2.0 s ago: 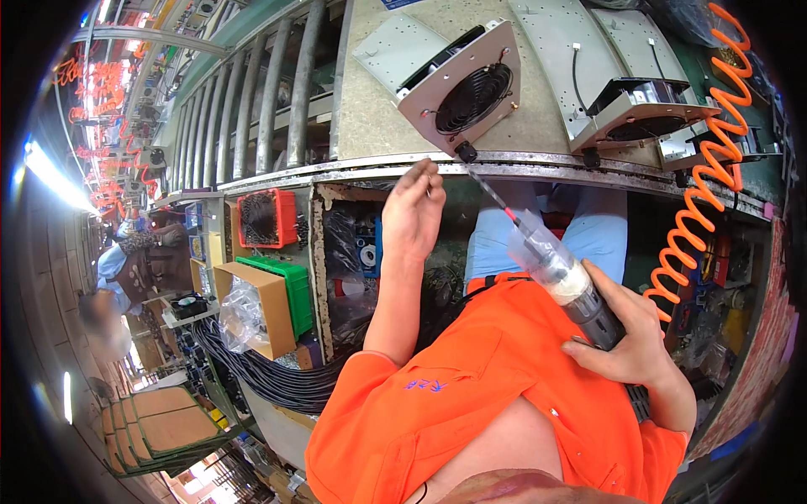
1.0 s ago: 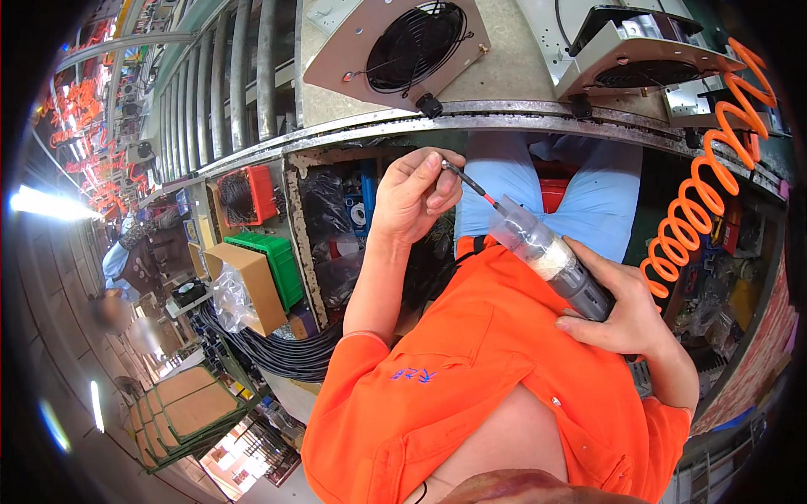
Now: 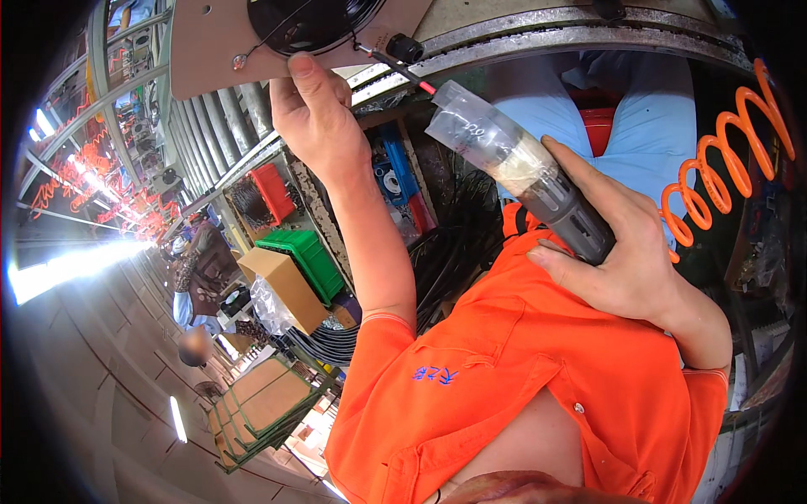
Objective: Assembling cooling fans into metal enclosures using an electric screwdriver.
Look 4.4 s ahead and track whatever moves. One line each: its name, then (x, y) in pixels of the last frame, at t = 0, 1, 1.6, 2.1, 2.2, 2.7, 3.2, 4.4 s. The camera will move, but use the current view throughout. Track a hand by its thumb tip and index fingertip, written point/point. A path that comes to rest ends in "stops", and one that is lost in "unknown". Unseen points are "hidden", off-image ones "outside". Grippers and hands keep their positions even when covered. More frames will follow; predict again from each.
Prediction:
electric screwdriver with coiled orange cord: (527, 170) (499, 162) (497, 157) (500, 149) (503, 150) (499, 146) (488, 150) (476, 150)
metal enclosure with black fan: (300, 25) (305, 11) (313, 5) (313, 28) (316, 24) (325, 14) (325, 13) (318, 9)
left hand: (293, 59)/(321, 66) (274, 105)/(299, 89) (318, 87)/(325, 59) (344, 66)/(345, 41) (328, 73)/(328, 48) (320, 60)/(326, 48) (274, 59)/(291, 36) (251, 59)/(296, 41)
right hand: (549, 253)/(553, 140) (520, 245)/(518, 145) (520, 235)/(530, 139) (533, 229)/(531, 121) (530, 232)/(533, 116) (520, 228)/(516, 138) (504, 225)/(512, 126) (492, 209)/(502, 121)

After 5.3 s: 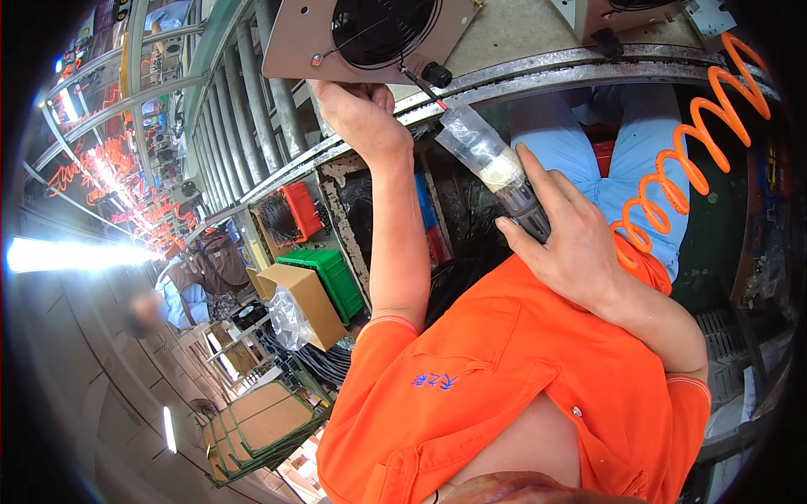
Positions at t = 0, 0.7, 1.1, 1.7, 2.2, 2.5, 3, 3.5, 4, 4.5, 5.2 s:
electric screwdriver with coiled orange cord: (501, 171) (499, 171) (499, 171) (502, 166) (510, 161) (517, 160) (521, 157) (521, 157) (520, 155) (559, 185) (604, 210)
metal enclosure with black fan: (373, 31) (373, 30) (375, 31) (377, 21) (389, 11) (386, 8) (380, 13) (378, 10) (380, 9) (374, 16) (374, 16)
left hand: (311, 72)/(348, 65) (310, 72)/(348, 62) (317, 70)/(351, 61) (312, 70)/(374, 62) (327, 62)/(382, 52) (330, 56)/(386, 57) (325, 56)/(383, 60) (326, 55)/(383, 60) (327, 55)/(381, 59) (401, 119)/(400, 99) (468, 80)/(465, 64)
right hand: (511, 226)/(524, 147) (510, 225)/(523, 148) (511, 224)/(523, 147) (512, 215)/(524, 138) (513, 211)/(527, 136) (519, 206)/(528, 136) (519, 206)/(534, 138) (519, 204)/(536, 135) (518, 202)/(534, 133) (563, 245)/(576, 162) (610, 282)/(618, 184)

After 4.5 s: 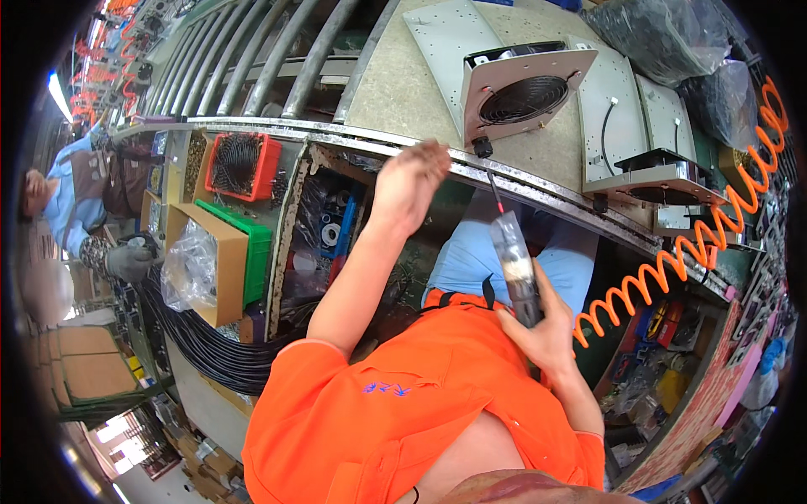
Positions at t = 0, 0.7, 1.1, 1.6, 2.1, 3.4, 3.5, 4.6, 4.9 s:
electric screwdriver with coiled orange cord: (518, 270) (545, 298) (556, 294) (576, 248) (569, 229) (568, 222) (570, 221) (778, 283) (758, 257)
metal enclosure with black fan: (520, 94) (520, 94) (520, 94) (519, 91) (515, 92) (490, 99) (505, 96) stops
small screw: hidden (510, 189) (522, 187) (548, 125) (540, 116) (540, 118) (542, 116) hidden hidden
left hand: (431, 156)/(436, 141) (513, 170)/(513, 157) (525, 173)/(525, 159) (469, 135)/(435, 104) (465, 135)/(468, 76) (431, 65)/(459, 76) (442, 59)/(474, 72) (418, 290)/(411, 289) (443, 291)/(437, 294)
right hand: (503, 313)/(537, 260) (535, 347)/(560, 286) (550, 343)/(566, 282) (567, 295)/(591, 237) (563, 276)/(580, 220) (565, 261)/(581, 212) (562, 262)/(583, 210) unknown

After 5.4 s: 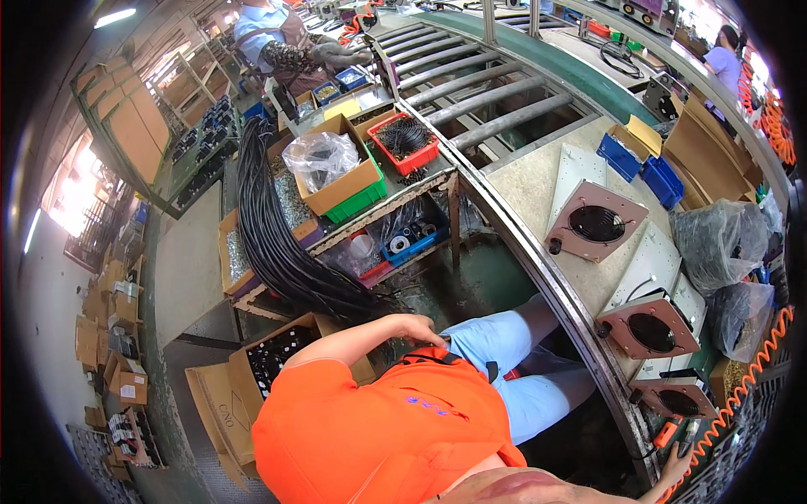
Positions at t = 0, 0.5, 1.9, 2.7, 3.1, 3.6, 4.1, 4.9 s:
left hand: (447, 346)/(432, 348) (443, 350)/(426, 351) (465, 283)/(458, 289) (438, 282)/(434, 289) (419, 284)/(417, 290) (418, 288)/(416, 291) (468, 272)/(470, 266) (577, 222)/(583, 210)
right hand: (680, 444)/(694, 443) (724, 453)/(728, 448) (760, 262)/(762, 250) (745, 119)/(749, 117) (426, 23)/(429, 19) (453, 28)/(447, 18) (657, 232)/(664, 203) (663, 312)/(676, 313)

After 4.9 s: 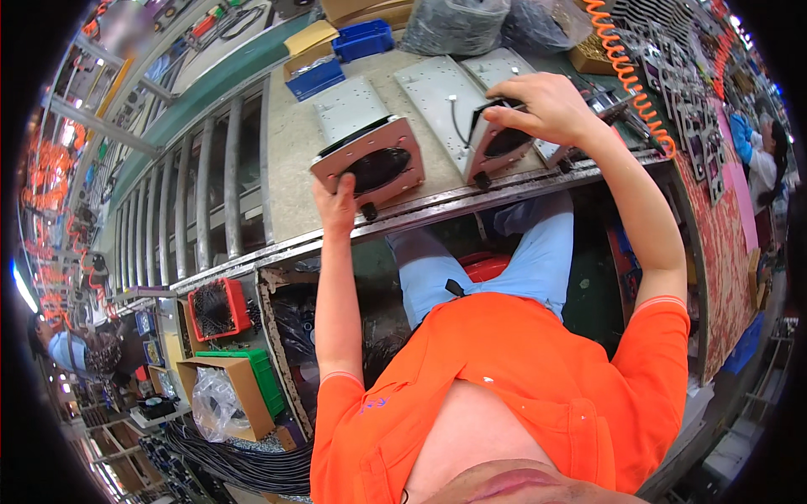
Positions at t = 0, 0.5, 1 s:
metal enclosure with black fan: (371, 164) (332, 178) (422, 149)
left hand: (348, 172)/(339, 155) (283, 193)/(282, 173) (571, 250)/(579, 243)
right hand: (491, 115)/(497, 96) (613, 152)/(623, 136) (593, 170)/(592, 160)

